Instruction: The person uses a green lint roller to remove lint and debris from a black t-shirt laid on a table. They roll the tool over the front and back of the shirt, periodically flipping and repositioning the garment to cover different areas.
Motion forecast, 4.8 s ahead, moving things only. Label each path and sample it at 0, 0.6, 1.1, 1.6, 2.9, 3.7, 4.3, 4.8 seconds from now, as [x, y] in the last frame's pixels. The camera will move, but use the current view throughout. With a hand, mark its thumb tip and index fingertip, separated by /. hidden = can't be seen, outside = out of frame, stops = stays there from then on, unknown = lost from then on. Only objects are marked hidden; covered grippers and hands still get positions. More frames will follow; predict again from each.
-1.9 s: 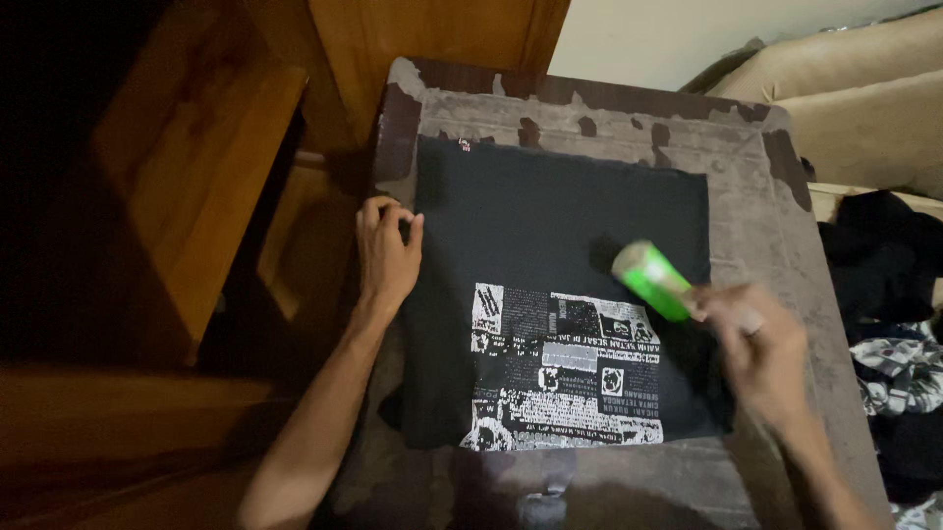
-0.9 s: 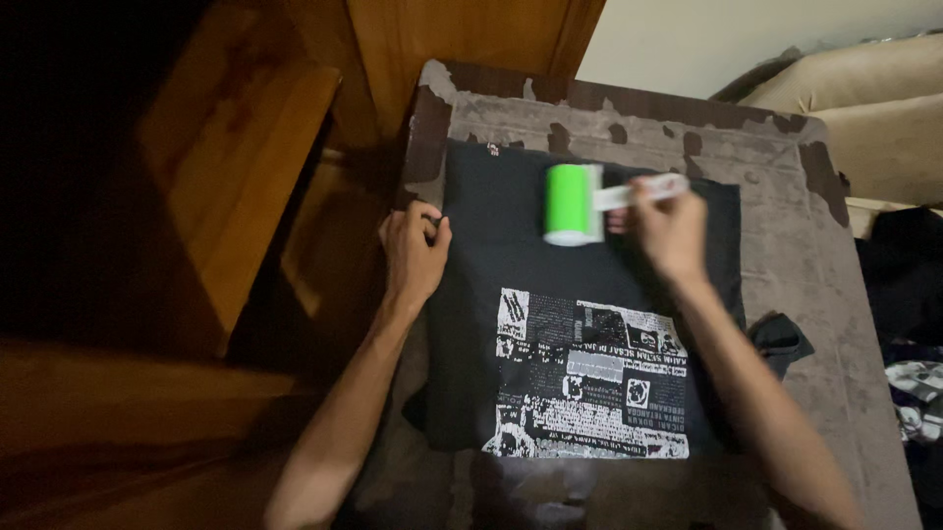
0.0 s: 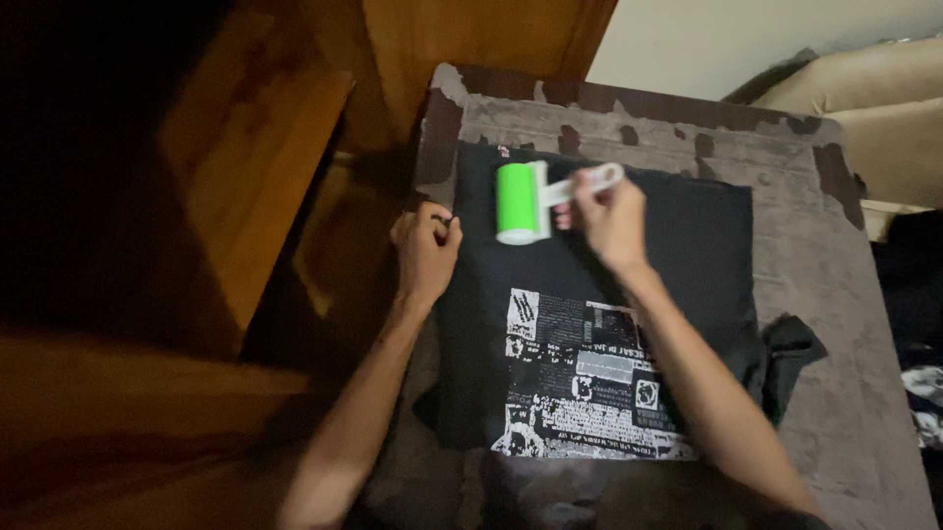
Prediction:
green lint roller with white handle: [530, 200] [633, 202] [567, 191] [691, 220] [573, 222] [723, 252] [501, 220] [746, 255]
right hand: [579, 177]/[571, 186] [694, 183]/[691, 191] [621, 171]/[612, 182] [762, 208]/[746, 217] [632, 203]/[621, 209] [800, 240]/[779, 241] [547, 199]/[541, 200] [826, 241]/[807, 246]

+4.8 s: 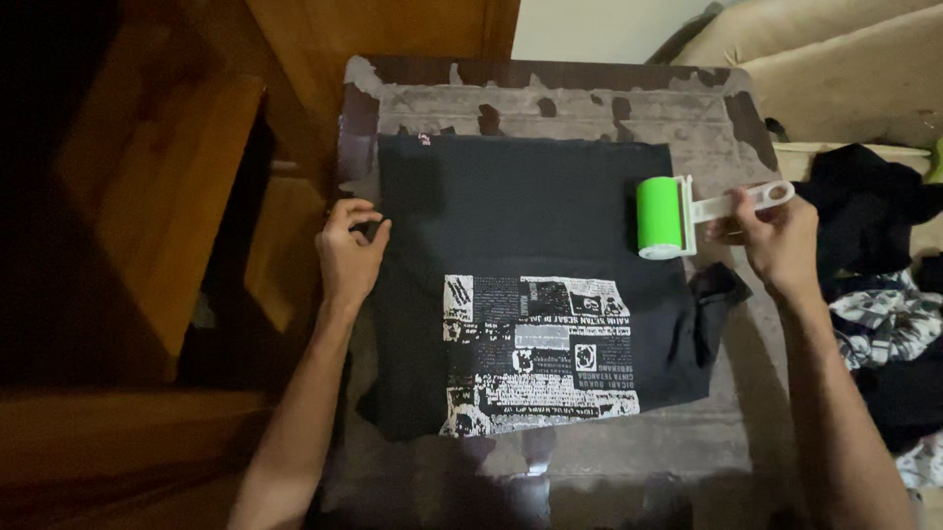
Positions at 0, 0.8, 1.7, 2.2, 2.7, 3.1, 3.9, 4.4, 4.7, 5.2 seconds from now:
green lint roller with white handle: [673, 215] [487, 215] [441, 220] [657, 221] [431, 246] [593, 231] [425, 232] [652, 229] [654, 223] [594, 163]
left hand: [386, 225]/[368, 208] [388, 224]/[371, 208] [389, 223]/[373, 209] [384, 221]/[370, 208] [388, 218]/[372, 204] [385, 213]/[365, 201] [385, 232]/[377, 238] stops
right hand: [740, 192]/[726, 199] [532, 192]/[530, 199] [484, 191]/[481, 195] [718, 199]/[708, 197] [477, 218]/[474, 222] [652, 215]/[646, 212] [465, 204]/[463, 207] [709, 207]/[705, 205] [692, 217]/[685, 210] [618, 211]/[589, 180]

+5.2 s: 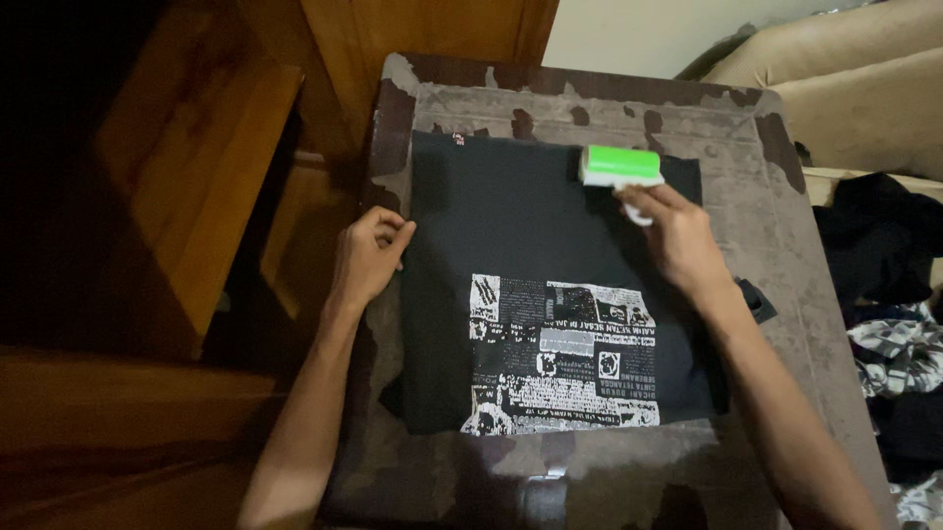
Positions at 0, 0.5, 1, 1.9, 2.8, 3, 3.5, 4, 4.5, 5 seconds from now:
green lint roller with white handle: [623, 171] [637, 272] [487, 247] [478, 218] [474, 189] [475, 169] [481, 246] [492, 241] [523, 170] [563, 269]
left hand: [411, 229]/[403, 229] [418, 235]/[405, 224] [422, 253]/[409, 234] stops
right hand: [644, 220]/[618, 187] [681, 335]/[649, 298] [516, 297]/[489, 280] [505, 268]/[473, 246] [494, 235]/[465, 211] [486, 220]/[462, 192] [504, 305]/[471, 275] [509, 297]/[481, 271] [538, 230]/[509, 192] [593, 346]/[559, 300]

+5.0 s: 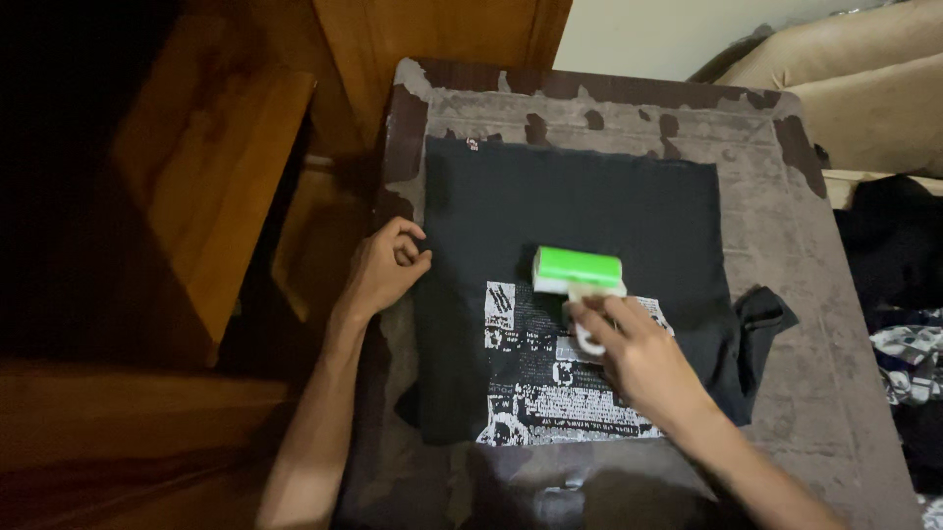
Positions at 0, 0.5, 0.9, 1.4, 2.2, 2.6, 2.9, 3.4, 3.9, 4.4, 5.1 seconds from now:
green lint roller with white handle: [578, 274] [593, 224] [624, 241] [644, 238] [667, 221] [690, 228] [696, 173] [690, 243] [694, 252] [669, 207] [673, 278]
right hand: [608, 352]/[574, 306] [626, 294]/[588, 247] [652, 312]/[616, 265] [676, 307]/[640, 262] [695, 289]/[666, 245] [709, 303]/[684, 256] [715, 228]/[685, 189] [713, 320]/[683, 273] [739, 327]/[692, 285] [698, 259]/[668, 229] [698, 347]/[669, 311]

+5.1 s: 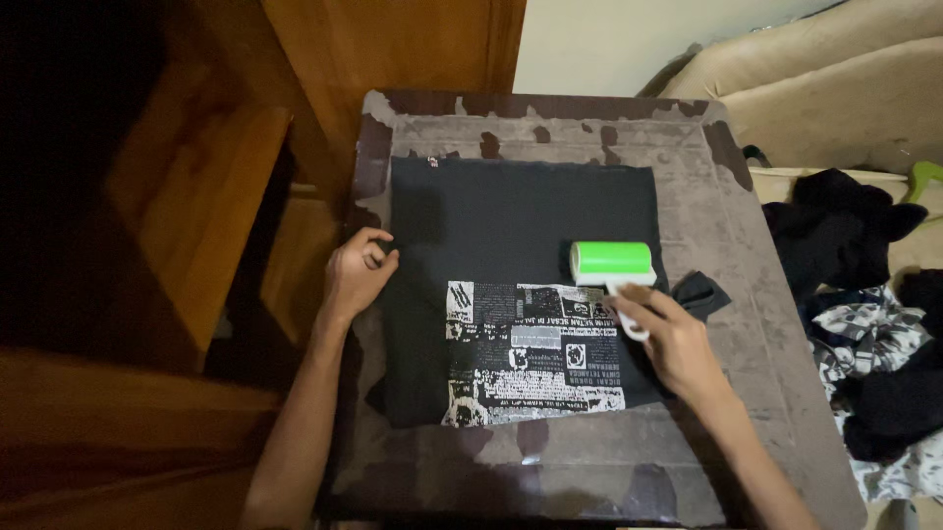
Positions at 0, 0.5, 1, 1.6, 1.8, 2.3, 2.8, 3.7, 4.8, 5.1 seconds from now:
green lint roller with white handle: [613, 266] [595, 179] [592, 235] [593, 244] [676, 240] [712, 228] stops
black t-shirt with white print: [526, 290] [526, 290] [526, 290] [526, 290] [526, 290] [526, 290] [526, 290] [526, 289] [580, 248] [594, 116]
left hand: [396, 255]/[389, 242] [395, 258]/[388, 245] [396, 257]/[389, 244] [394, 256]/[386, 244] [391, 256]/[386, 243] [393, 255]/[386, 241] [398, 267]/[375, 253] [421, 321]/[431, 327] [413, 197]/[431, 162] [411, 124]/[423, 70]
right hand: [644, 328]/[614, 297] [619, 238]/[591, 207] [626, 302]/[599, 268] [627, 283]/[616, 270] [741, 201]/[734, 200] [711, 176]/[718, 185] [701, 248]/[717, 258] [650, 325]/[665, 335] [739, 190]/[720, 175] [771, 123]/[764, 69]

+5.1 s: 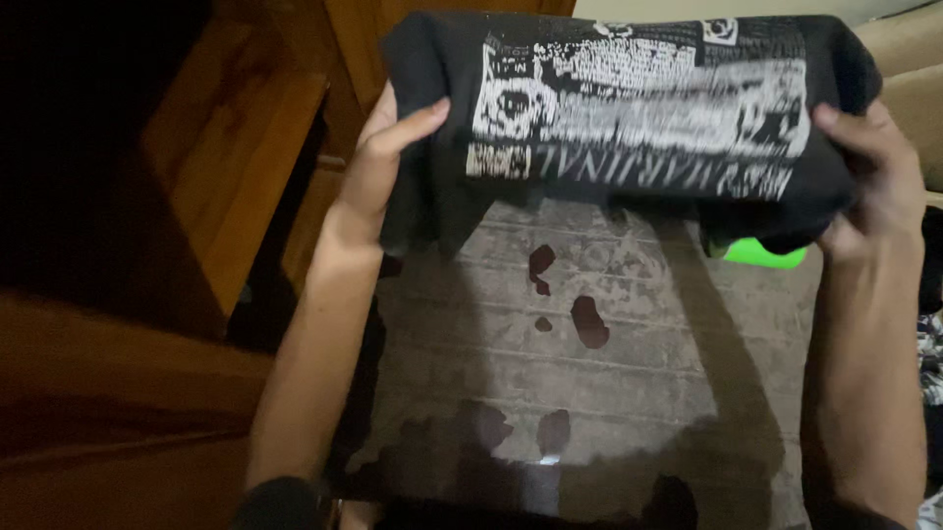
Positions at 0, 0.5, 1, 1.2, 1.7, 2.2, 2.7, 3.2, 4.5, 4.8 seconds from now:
black t-shirt with white print: [626, 110] [550, 298] [546, 305] [550, 302] [553, 299] [557, 264] stops
left hand: [439, 114]/[452, 61] [427, 301]/[441, 305] [423, 218]/[399, 222] [427, 179]/[408, 200] [447, 158]/[437, 164] [456, 152]/[438, 175] [419, 212]/[408, 222] [424, 268]/[402, 275] [543, 328]/[522, 276] [536, 399]/[521, 377]
right hand: [813, 124]/[808, 68] [696, 309]/[685, 326] [647, 245]/[675, 235] [646, 195]/[686, 183] [654, 182]/[674, 179] [657, 174]/[695, 150] [678, 223]/[704, 188] [681, 291]/[702, 301] [597, 298]/[600, 256] [611, 404]/[608, 366]

